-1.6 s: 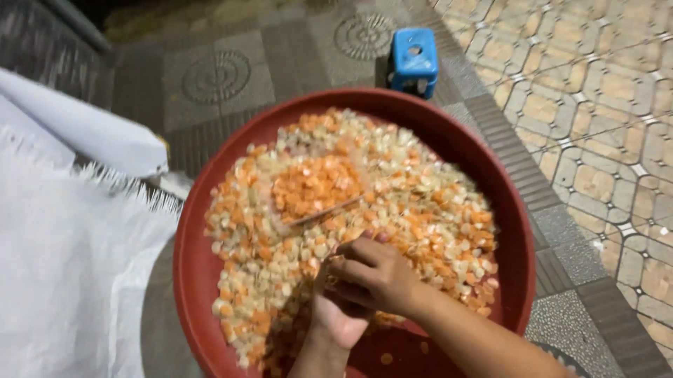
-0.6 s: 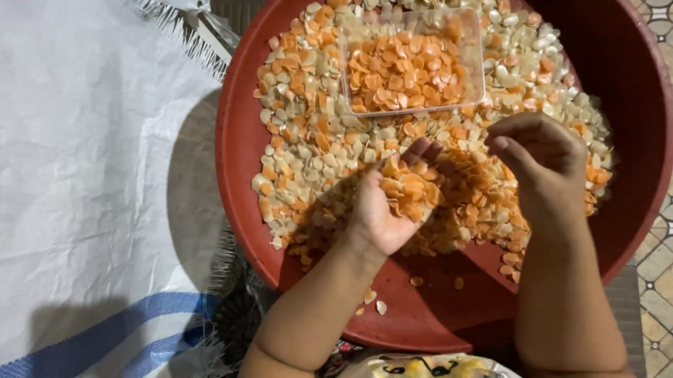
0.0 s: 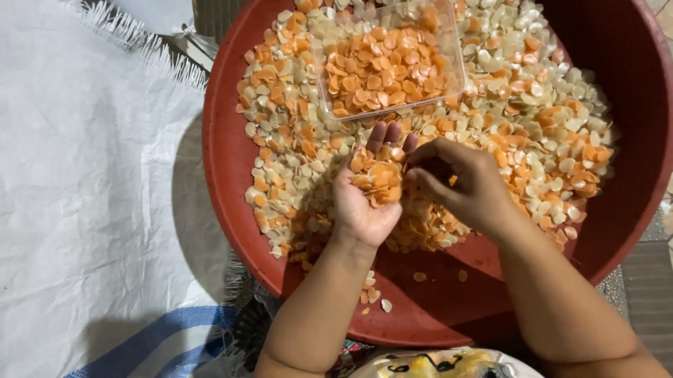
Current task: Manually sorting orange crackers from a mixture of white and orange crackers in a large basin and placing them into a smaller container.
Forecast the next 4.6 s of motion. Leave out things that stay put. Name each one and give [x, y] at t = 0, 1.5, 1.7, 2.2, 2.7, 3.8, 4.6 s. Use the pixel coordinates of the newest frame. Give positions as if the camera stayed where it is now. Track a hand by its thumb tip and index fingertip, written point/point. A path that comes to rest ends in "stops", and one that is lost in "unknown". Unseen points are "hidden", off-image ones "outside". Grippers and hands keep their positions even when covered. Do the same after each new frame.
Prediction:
left hand: [359, 147]/[382, 125] [356, 142]/[379, 116] [360, 143]/[384, 117] [359, 143]/[383, 119] [358, 142]/[381, 116] [352, 138]/[370, 111] [356, 140]/[376, 115]
right hand: [411, 181]/[411, 165] [409, 157]/[402, 143] [404, 157]/[402, 145] [429, 138]/[432, 133] [415, 169]/[408, 140] [415, 161]/[418, 149] [432, 125]/[426, 96]

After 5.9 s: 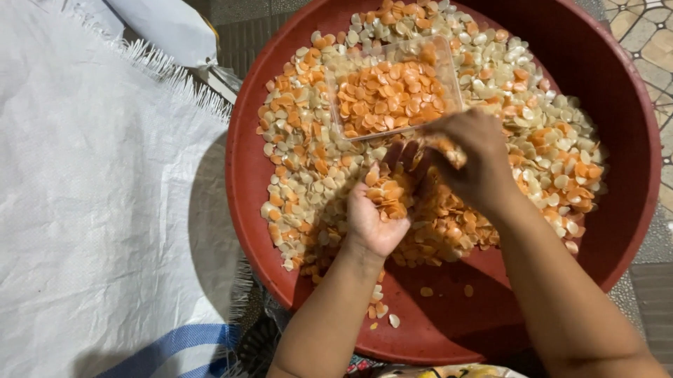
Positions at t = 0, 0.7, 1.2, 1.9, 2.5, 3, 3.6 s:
handful of orange and white crackers: [389, 191] [380, 184] [386, 190] [397, 191] [393, 201] [404, 197] [402, 203]
left hand: [375, 162]/[399, 140] [367, 164]/[389, 141] [373, 164]/[395, 141] [382, 162]/[408, 141] [389, 161]/[395, 183] [393, 163]/[390, 185] [399, 172]/[403, 178]
right hand: [427, 148]/[423, 133] [386, 207]/[398, 195] [409, 185]/[406, 176] [447, 112]/[449, 99] [392, 195]/[384, 179] [425, 149]/[425, 146] [393, 207]/[392, 192]

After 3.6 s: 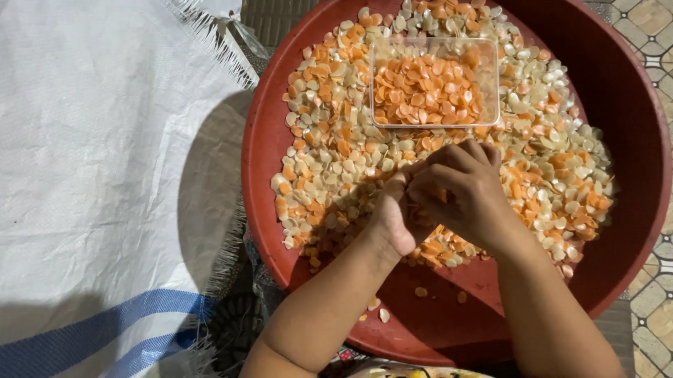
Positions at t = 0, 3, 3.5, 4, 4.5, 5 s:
handful of orange and white crackers: [421, 200] [428, 183] [421, 201] [417, 208] [418, 208] [426, 218]
left hand: [422, 168]/[429, 174] [422, 147]/[449, 136] [414, 169]/[440, 154] [411, 171]/[439, 156] [423, 168]/[442, 163] [431, 175]/[436, 186]

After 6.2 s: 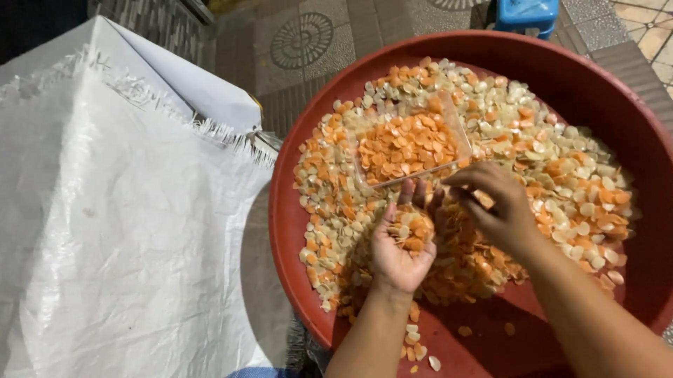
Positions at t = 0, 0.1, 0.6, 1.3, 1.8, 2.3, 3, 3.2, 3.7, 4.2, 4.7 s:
handful of orange and white crackers: [410, 228] [407, 227] [403, 222] [408, 224] [410, 224] [414, 226] [411, 226] [410, 225] [401, 220] [398, 219] [407, 222]
right hand: [453, 196]/[447, 188] [451, 198]/[448, 191] [419, 228]/[424, 219] [429, 215]/[430, 212] [434, 204]/[433, 197] [450, 165]/[450, 144] [449, 179]/[447, 171] [444, 187]/[441, 168] [412, 236]/[418, 228] [413, 242]/[411, 237] [449, 162]/[447, 150]

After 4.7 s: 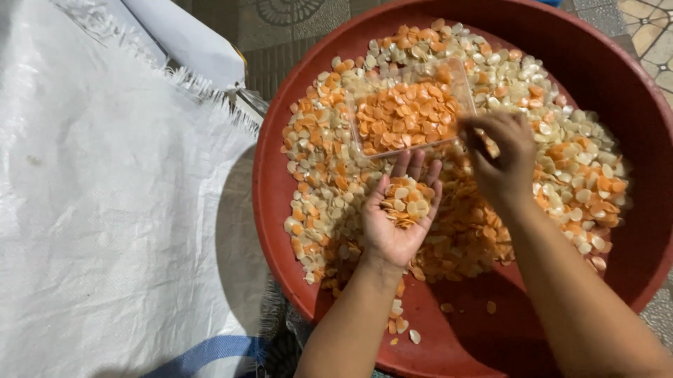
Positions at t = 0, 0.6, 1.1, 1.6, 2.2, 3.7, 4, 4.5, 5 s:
handful of orange and white crackers: [407, 202] [398, 191] [405, 194] [407, 198] [405, 199] [400, 192] [399, 193] [405, 194] [406, 194]
right hand: [457, 141]/[459, 127] [398, 215]/[401, 209] [431, 181]/[426, 174] [464, 131]/[468, 130] [469, 131]/[470, 123] [403, 204]/[400, 194] [408, 198]/[406, 194] [426, 176]/[420, 169] [419, 203]/[413, 202]

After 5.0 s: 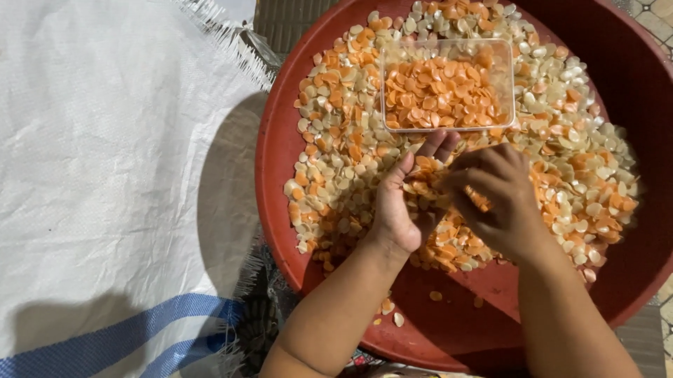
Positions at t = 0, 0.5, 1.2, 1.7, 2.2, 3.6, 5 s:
handful of orange and white crackers: [426, 182] [430, 177] [435, 184] [430, 190] [431, 195] stops
left hand: [410, 155]/[441, 133] [418, 158]/[456, 137] [419, 154]/[447, 140] [416, 153]/[450, 137] [422, 157]/[449, 147] stops
right hand: [445, 193]/[440, 191] [430, 200]/[426, 189] [462, 156]/[458, 142] [435, 186]/[435, 170] [483, 132]/[487, 104] [471, 150]/[475, 128] [487, 137]/[490, 105]

